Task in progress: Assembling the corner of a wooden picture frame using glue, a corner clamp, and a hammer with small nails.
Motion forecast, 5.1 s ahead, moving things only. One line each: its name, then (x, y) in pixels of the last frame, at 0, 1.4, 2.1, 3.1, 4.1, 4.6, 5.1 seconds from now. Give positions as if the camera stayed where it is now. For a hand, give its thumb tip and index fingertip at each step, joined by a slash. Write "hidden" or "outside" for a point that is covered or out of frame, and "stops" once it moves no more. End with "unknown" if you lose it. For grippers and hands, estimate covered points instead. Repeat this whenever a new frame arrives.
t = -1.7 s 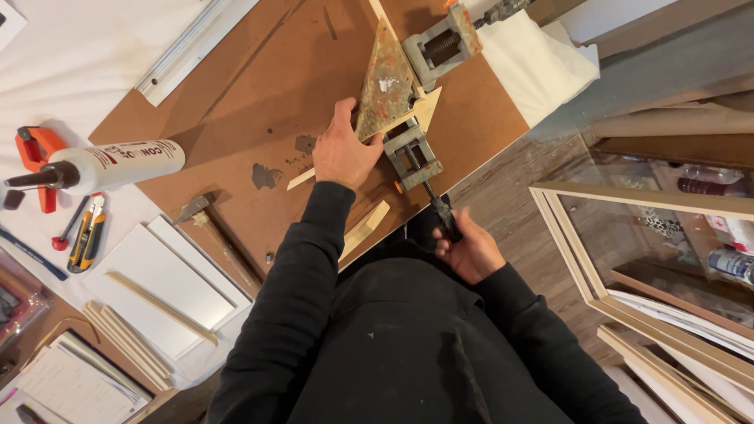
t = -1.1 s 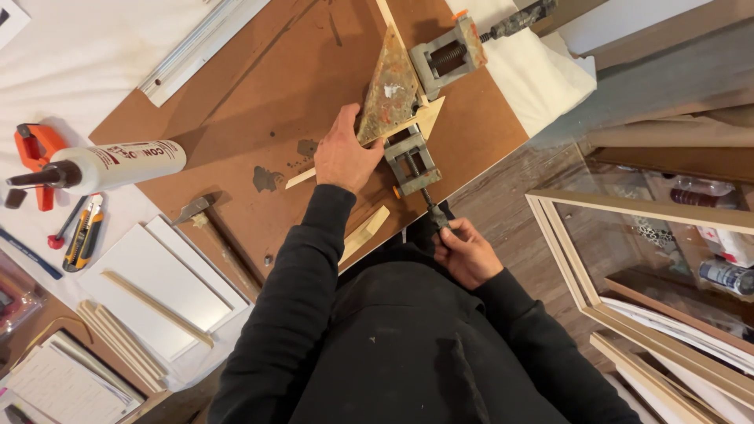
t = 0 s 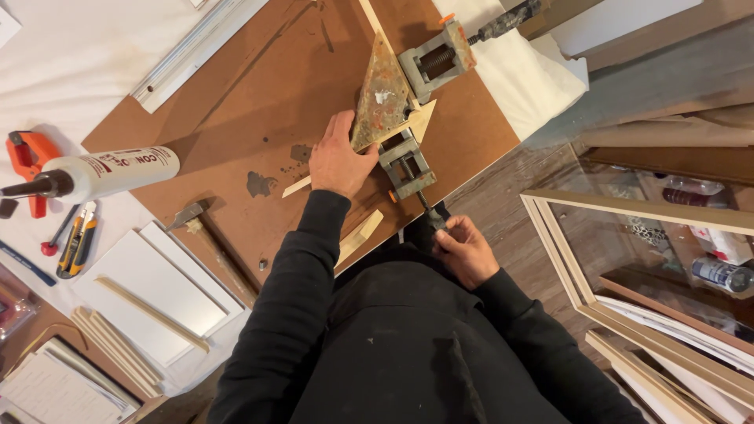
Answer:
metal corner clamp: (389, 101) (381, 106) (357, 118) stops
thick wooden block: (356, 239) (350, 251) (394, 149) (381, 167) (389, 183) (388, 181) (395, 173)
thin mitered frame strip: (375, 141) (365, 148) (343, 165) (348, 176) (367, 191) stops
left hand: (375, 146)/(354, 116) (367, 153)/(343, 109) (337, 197)/(345, 177) (297, 196)/(307, 170) (341, 206)/(352, 192) (338, 213)/(352, 186) (340, 211)/(354, 186)
right hand: (446, 230)/(442, 226) (374, 245)/(353, 232) (413, 141)/(386, 129) (439, 142)/(408, 132) (444, 144)/(409, 140) (448, 142)/(407, 138) (451, 146)/(450, 112)

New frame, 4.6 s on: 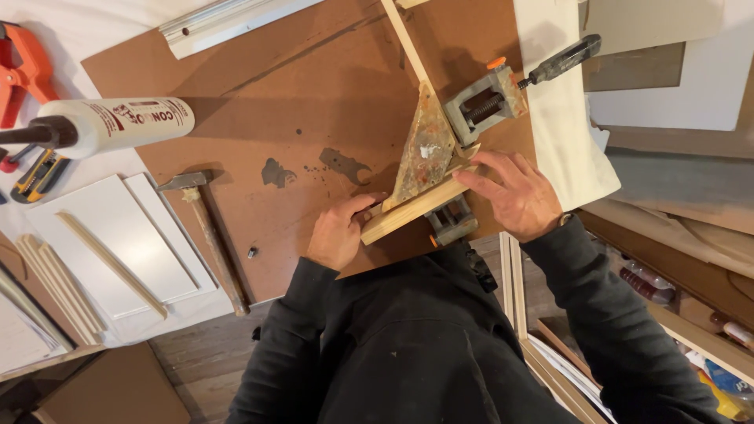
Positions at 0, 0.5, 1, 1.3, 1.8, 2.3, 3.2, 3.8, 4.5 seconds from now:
thick wooden block: (422, 204) (431, 197) (431, 197) (431, 197) (431, 197) (431, 197) (431, 198) (424, 203) (440, 193)
thin mitered frame strip: (395, 205) (397, 204) (395, 202) (396, 197) (394, 197) (393, 197) (393, 197) (390, 198) (422, 192)
left hand: (358, 218)/(381, 195) (361, 216)/(382, 194) (362, 211)/(383, 192) (365, 209)/(378, 189) (369, 207)/(371, 182) (366, 207)/(367, 183) (367, 209)/(371, 187) (366, 210)/(372, 190) (412, 199)/(400, 160)
right hand: (498, 188)/(460, 172) (498, 191)/(510, 159) (504, 263)/(470, 270) (493, 267)/(484, 266) (490, 265)/(484, 259) (486, 267)/(492, 252) (434, 226)/(474, 184) (469, 192)/(444, 183) (467, 208)/(452, 192)

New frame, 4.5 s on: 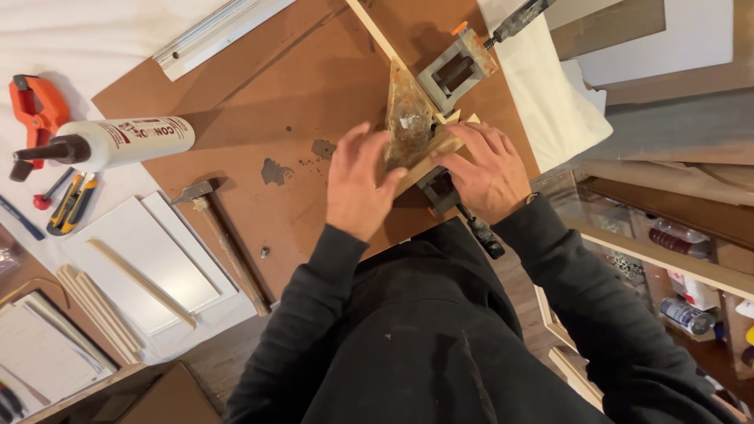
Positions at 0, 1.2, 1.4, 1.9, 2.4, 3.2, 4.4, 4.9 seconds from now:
metal corner clamp: (413, 124) (417, 123) (416, 121) (417, 122) (417, 119) (427, 129) (428, 139) (436, 137)
thick wooden block: (426, 163) (432, 159) (431, 157) (429, 159) (427, 154) (442, 158) stops
thin mitered frame strip: (410, 166) (431, 143) (432, 142) (432, 144) (429, 141) (422, 152) stops
thin mitered frame strip: (390, 53) (390, 53) (390, 53) (390, 53) (390, 53) (432, 90) (424, 85) (438, 85)
left hand: (400, 172)/(382, 136) (427, 175)/(419, 150) (427, 175)/(419, 149) (429, 174)/(420, 146) (420, 175)/(419, 146) (443, 43)/(432, 55) (430, 70)/(433, 73) (442, 67)/(443, 64)
right hand: (455, 172)/(437, 158) (487, 221)/(481, 226) (488, 220)/(472, 230) (451, 228)/(463, 223) (437, 234)/(442, 230) (569, 62)/(580, 19) (548, 73)/(549, 47) (559, 69)/(561, 48)

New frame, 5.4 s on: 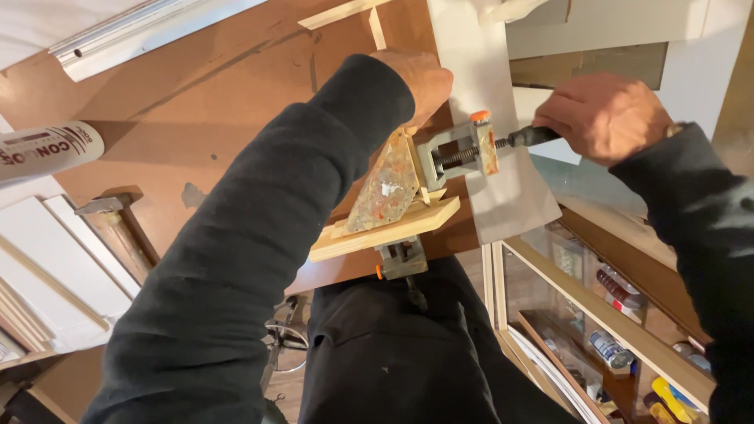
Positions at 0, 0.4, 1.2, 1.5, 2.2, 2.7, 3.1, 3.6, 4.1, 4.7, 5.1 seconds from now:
metal corner clamp: (395, 193) (394, 189) (394, 188) (393, 192) (403, 191) (417, 180) (413, 168) (406, 204) stops
thick wooden block: (385, 233) (385, 233) (385, 233) (385, 233) (385, 233) (385, 233) (385, 233) (385, 233) (395, 238) (377, 242) (371, 243)
thin mitered frame strip: (368, 227) (368, 227) (368, 227) (368, 227) (368, 227) (385, 219) (375, 218) (371, 226) (373, 222) (369, 221) (365, 219)
thin mitered frame strip: (408, 134) (408, 132) (408, 133) (408, 135) (413, 134) (411, 113) stops
left hand: (415, 116)/(422, 106) (406, 115)/(418, 103) (407, 113)/(421, 101) (407, 114)/(416, 102) (410, 117)/(417, 113) (320, 228)/(324, 219) (311, 228)/(318, 228) (311, 242)/(315, 239) (311, 238)/(311, 230) (309, 238)/(312, 232) (305, 237)/(308, 231)
right hand: (543, 123)/(548, 115) (528, 139)/(531, 122) (520, 154)/(529, 120) (521, 124)/(539, 126) (541, 132)/(541, 115) (438, 286)/(425, 279) (411, 278)/(422, 298) (404, 296)/(469, 268) (388, 247)/(450, 225) (389, 253)/(424, 233) (385, 265)/(420, 240)

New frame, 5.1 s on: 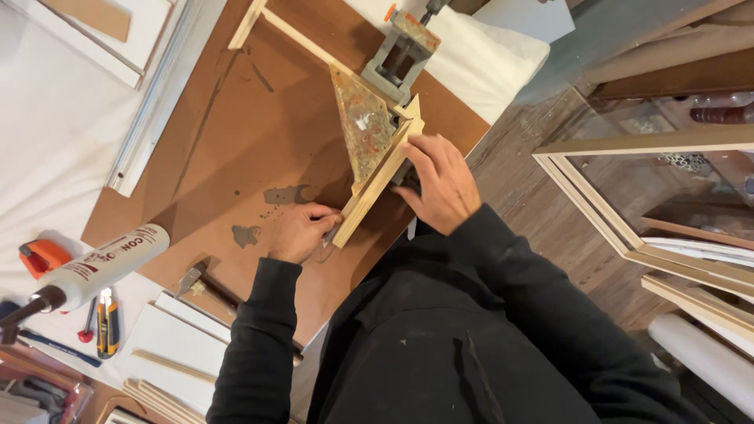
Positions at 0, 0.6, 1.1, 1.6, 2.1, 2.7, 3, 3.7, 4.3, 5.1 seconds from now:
metal corner clamp: (371, 122) (373, 124) (373, 119) (373, 119) (373, 119) (373, 119) (367, 123) (367, 129) (373, 123) (387, 118)
right hand: (399, 193)/(405, 146) (449, 211)/(459, 210) (393, 190)/(415, 124) (400, 187)/(409, 135) (433, 130)/(446, 120) (463, 170)/(480, 162) (457, 213)/(472, 198) (444, 207)/(467, 207) (442, 206)/(460, 206) (499, 15)/outside

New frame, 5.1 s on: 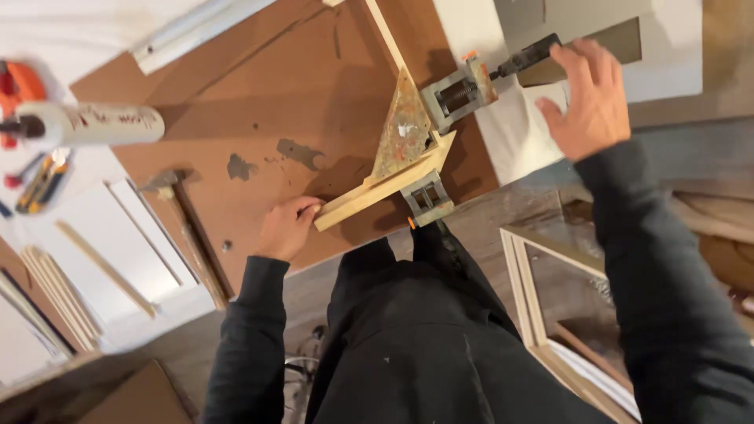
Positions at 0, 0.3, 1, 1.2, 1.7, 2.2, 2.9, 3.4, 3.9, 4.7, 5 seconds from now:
metal corner clamp: (411, 133) (411, 133) (390, 157) (395, 191) (405, 180) (373, 165) (355, 154) (338, 158) stops
thick wooden block: (379, 191) (379, 191) (334, 197) (330, 211) (337, 200) (311, 194) (301, 173) (287, 175) stops
thin mitered frame strip: (379, 183) (378, 190) (345, 188) (341, 204) (345, 191) (319, 186) (311, 166) (291, 169) stops
thin mitered frame strip: (398, 59) (398, 59) (408, 98) (427, 142) (432, 135) (395, 119) (368, 115) (346, 117) stops
small dark metal piece with nails: (227, 246) (227, 246) (227, 246) (227, 246) (227, 246) (227, 246) (263, 248) (289, 250) (278, 255) (276, 264) (279, 266)
left hand: (313, 206)/(318, 203) (309, 222)/(316, 218) (390, 282)/(388, 278) (371, 296)/(362, 300) (354, 275)/(352, 273) (344, 270)/(331, 270) (244, 258)/(232, 252) (251, 282)/(246, 274) (230, 290)/(228, 281) (235, 294)/(225, 287) (238, 292)/(230, 286)
right hand: (541, 101)/(558, 56) (519, 92)/(512, 54) (515, 164)/(512, 141) (486, 221)/(499, 203) (484, 213)/(501, 212) (455, 195)/(470, 173) (428, 192)/(442, 174) (265, 266)/(260, 258) (247, 284)/(244, 276) (246, 286)/(254, 275) (250, 284)/(262, 274)

